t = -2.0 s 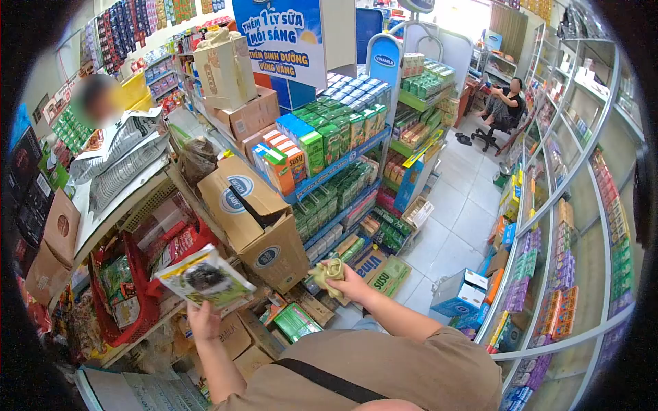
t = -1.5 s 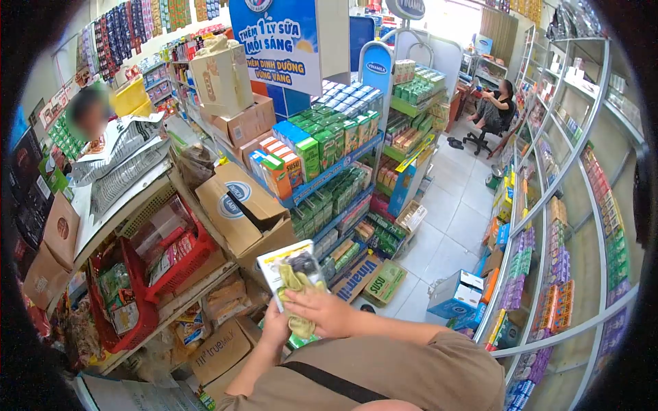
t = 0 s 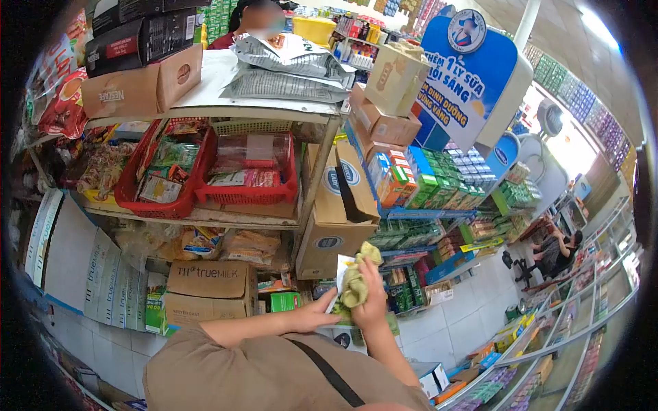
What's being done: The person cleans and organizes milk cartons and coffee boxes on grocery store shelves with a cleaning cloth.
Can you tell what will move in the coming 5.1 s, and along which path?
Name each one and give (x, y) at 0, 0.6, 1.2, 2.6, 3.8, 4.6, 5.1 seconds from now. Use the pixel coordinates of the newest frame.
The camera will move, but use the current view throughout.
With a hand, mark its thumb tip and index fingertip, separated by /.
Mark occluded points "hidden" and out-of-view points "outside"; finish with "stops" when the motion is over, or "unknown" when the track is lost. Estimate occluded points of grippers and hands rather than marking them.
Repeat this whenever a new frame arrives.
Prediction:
yellow-green cleaning cloth: (357, 279) (357, 255) (348, 252) (475, 340) (487, 331) (476, 328) (465, 332)
white and green seaweed packet: (343, 286) (333, 278) (307, 266) (443, 316) (444, 319) (423, 344) (420, 335)
left hand: (340, 317)/(342, 287) (328, 276)/(336, 262) (297, 261)/(303, 249) (475, 316)/(472, 301) (480, 336)/(473, 307) (452, 343)/(463, 328) (450, 335)/(463, 327)
right hand: (347, 289)/(361, 263) (348, 270)/(356, 242) (339, 257)/(335, 247) (455, 354)/(480, 332) (476, 339)/(498, 316) (469, 336)/(476, 311) (456, 340)/(463, 321)

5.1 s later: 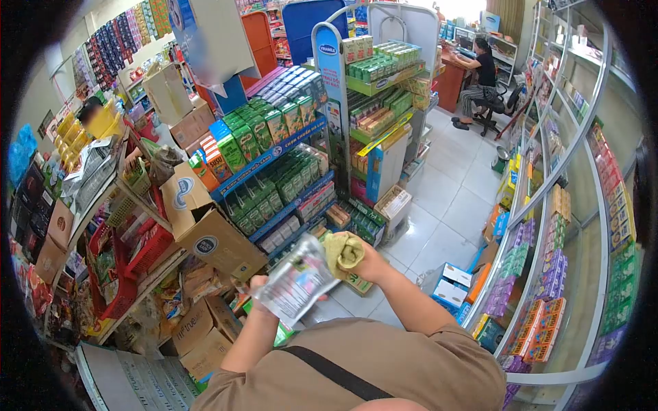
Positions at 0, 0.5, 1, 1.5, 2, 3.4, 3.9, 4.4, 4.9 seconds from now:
yellow-green cleaning cloth: (342, 253) (344, 266) (332, 265) (324, 279) (293, 280) (285, 288) (256, 273) (321, 248) (319, 251)
white and green seaweed packet: (297, 281) (248, 263) (150, 281) (145, 238) stops
red-orange seasoning packet with white back: (109, 291) (109, 291) (109, 291) (109, 291) (109, 291) (106, 288) (239, 253) (302, 256) (300, 257)
left hand: (261, 279)/(308, 255) (202, 275)/(234, 240) (125, 281)/(131, 274) (144, 236)/(133, 236) (140, 288)/(135, 287) (101, 302)/(98, 296) (222, 267)/(232, 248) (300, 262)/(303, 242) (295, 281)/(301, 244)
right hand: (333, 268)/(331, 242) (336, 264)/(333, 255) (325, 270)/(325, 257) (317, 282)/(320, 267) (286, 284)/(288, 270) (279, 294)/(280, 281) (255, 296)/(248, 264) (312, 262)/(315, 239) (308, 265)/(312, 241)

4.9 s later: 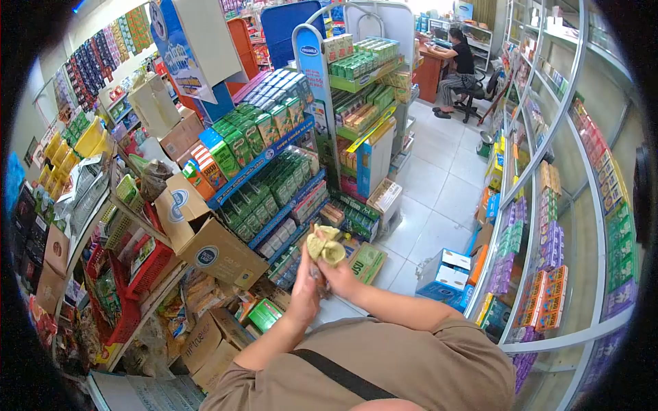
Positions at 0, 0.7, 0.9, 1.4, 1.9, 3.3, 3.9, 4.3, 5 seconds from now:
yellow-green cleaning cloth: (325, 246) (322, 261) (330, 260) (341, 264) (336, 261) (325, 265) (322, 275) (312, 261) (309, 264)
red-orange seasoning packet with white back: (311, 252) (297, 243) (307, 245) (316, 256) (311, 267) (310, 259) (302, 251) (307, 259) (289, 252)
left hand: (311, 275)/(309, 240) (301, 263)/(299, 230) (312, 265)/(309, 236) (298, 258)/(287, 238) (304, 262)/(312, 254) (301, 260)/(308, 248) (289, 251)/(302, 240) (295, 255)/(311, 247) (274, 253)/(297, 239)
right hand: (316, 261)/(316, 237) (314, 272)/(306, 260) (319, 263)/(310, 250) (329, 274)/(327, 247) (331, 271)/(332, 241) (333, 265)/(325, 251) (330, 272)/(319, 260) (319, 291)/(310, 260) (323, 286)/(307, 266)

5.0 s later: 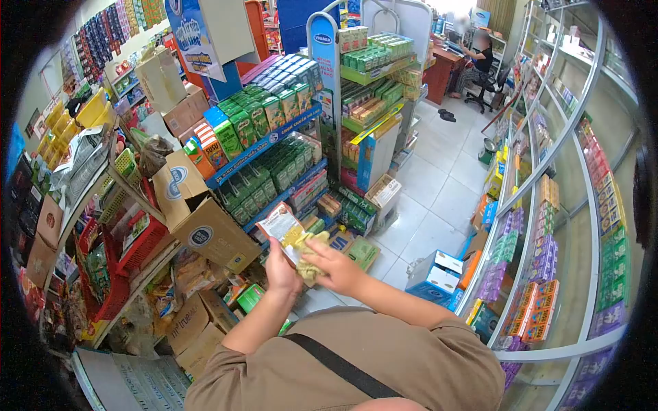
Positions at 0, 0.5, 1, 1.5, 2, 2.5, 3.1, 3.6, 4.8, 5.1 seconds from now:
yellow-green cleaning cloth: (305, 252) (307, 250) (330, 248) (340, 243) (332, 249) (345, 245) (333, 260) (341, 257) (356, 242) (332, 264)
red-orange seasoning packet with white back: (287, 238) (281, 231) (307, 244) (309, 249) (312, 257) (284, 244) (304, 256) (280, 242) (274, 242) (318, 270)
left hand: (271, 238)/(295, 226) (267, 235)/(291, 221) (310, 249)/(303, 234) (313, 257)/(310, 244) (316, 259)/(313, 245) (280, 244)/(273, 234) (303, 251)/(300, 239) (277, 238)/(272, 229) (267, 236)/(267, 228) (327, 279)/(324, 272)
right hand: (317, 276)/(303, 254) (313, 273)/(299, 250) (328, 260)/(324, 233) (335, 251)/(335, 237) (328, 260)/(325, 242) (343, 256)/(341, 240) (329, 270)/(324, 255) (339, 266)/(335, 252) (351, 253)/(352, 234) (336, 270)/(331, 248)

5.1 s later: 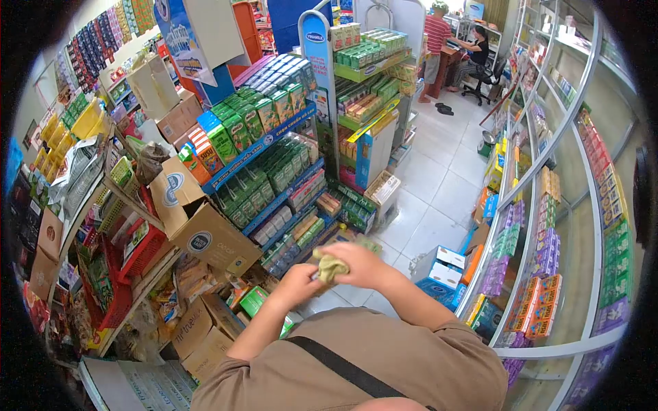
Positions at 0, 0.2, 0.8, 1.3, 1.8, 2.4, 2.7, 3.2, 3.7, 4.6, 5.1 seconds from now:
yellow-green cleaning cloth: (330, 267) (332, 275) (369, 234) (330, 275) (348, 266) (345, 274) (360, 253) (348, 248) (323, 259) (217, 311) (235, 304)
red-orange seasoning packet with white back: (317, 273) (318, 277) (329, 259) (321, 277) (316, 271) (327, 273) (340, 254) (333, 268) (304, 293) (107, 338) (104, 300)
left hand: (326, 282)/(323, 274) (324, 286)/(322, 277) (307, 264)/(316, 254) (326, 279)/(329, 280) (298, 258)/(303, 258) (325, 266)/(324, 268) (340, 268)/(336, 252) (332, 276)/(332, 269) (277, 297)/(275, 292) (98, 342)/(95, 340) (113, 299)/(108, 299)
right hand: (335, 273)/(328, 251) (336, 282)/(329, 268) (357, 235)/(357, 229) (334, 283)/(326, 264) (348, 276)/(345, 261) (347, 282)/(339, 262) (350, 265)/(350, 251) (349, 256)/(349, 232) (313, 267)/(315, 259) (212, 303)/(213, 298) (229, 298)/(232, 294)

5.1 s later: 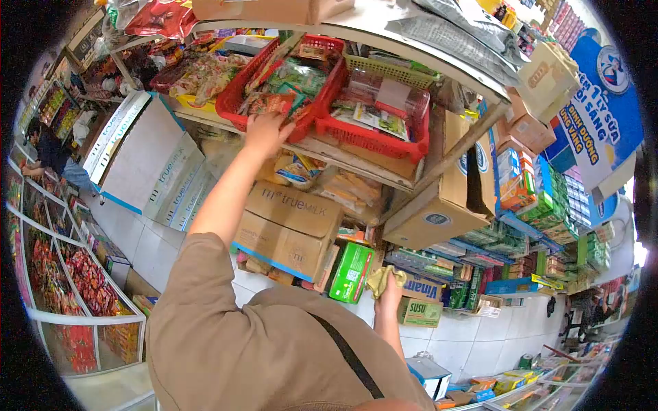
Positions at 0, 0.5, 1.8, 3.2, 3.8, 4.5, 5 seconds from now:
yellow-green cleaning cloth: (385, 279) (450, 232) (438, 178) (437, 175) (443, 179) hidden hidden
black Nescafe coffee box: hidden hidden hidden hidden outside (455, 262) (455, 254)
left hand: (291, 126)/(282, 115) (293, 125)/(283, 119) (328, 54)/(329, 55) unknown
right hand: (390, 273)/(390, 269) (440, 230)/(455, 220) (435, 181)/(450, 170) (431, 181)/(448, 170) (434, 178)/(453, 173) (422, 261)/(420, 248) (421, 274)/(417, 264)

